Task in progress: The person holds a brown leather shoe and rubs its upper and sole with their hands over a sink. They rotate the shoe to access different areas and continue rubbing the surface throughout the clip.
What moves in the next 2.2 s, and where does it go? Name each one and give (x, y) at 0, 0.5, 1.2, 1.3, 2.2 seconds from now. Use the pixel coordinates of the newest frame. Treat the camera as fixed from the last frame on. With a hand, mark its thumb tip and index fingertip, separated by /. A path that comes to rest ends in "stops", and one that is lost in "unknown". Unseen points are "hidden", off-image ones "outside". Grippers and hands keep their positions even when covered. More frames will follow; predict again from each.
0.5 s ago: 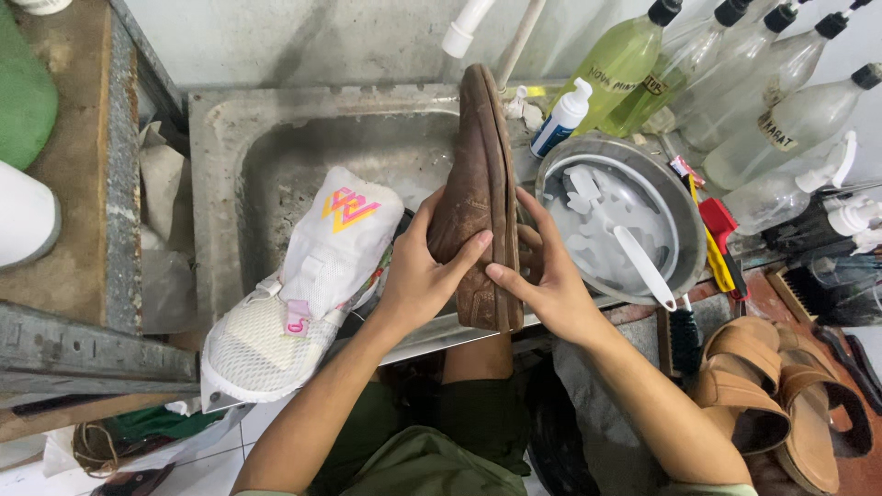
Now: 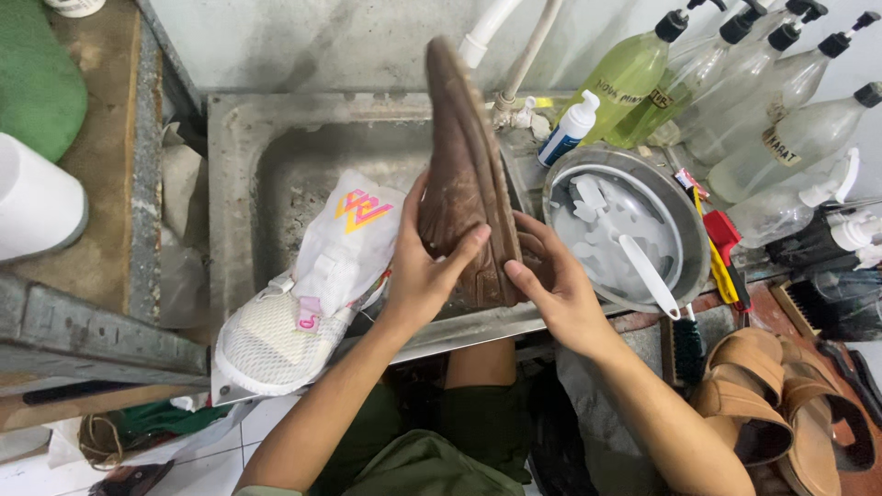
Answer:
brown leather shoe: (466, 179) (478, 178) (491, 191) (487, 189) (484, 187)
left hand: (486, 229)/(427, 169) (489, 245)/(459, 195) (488, 248)/(475, 205) (481, 245)/(472, 206) (462, 247)/(462, 212)
right hand: (510, 274)/(510, 219) (537, 248)/(592, 179) (512, 285)/(537, 205) (511, 290)/(539, 212) (518, 293)/(557, 220)

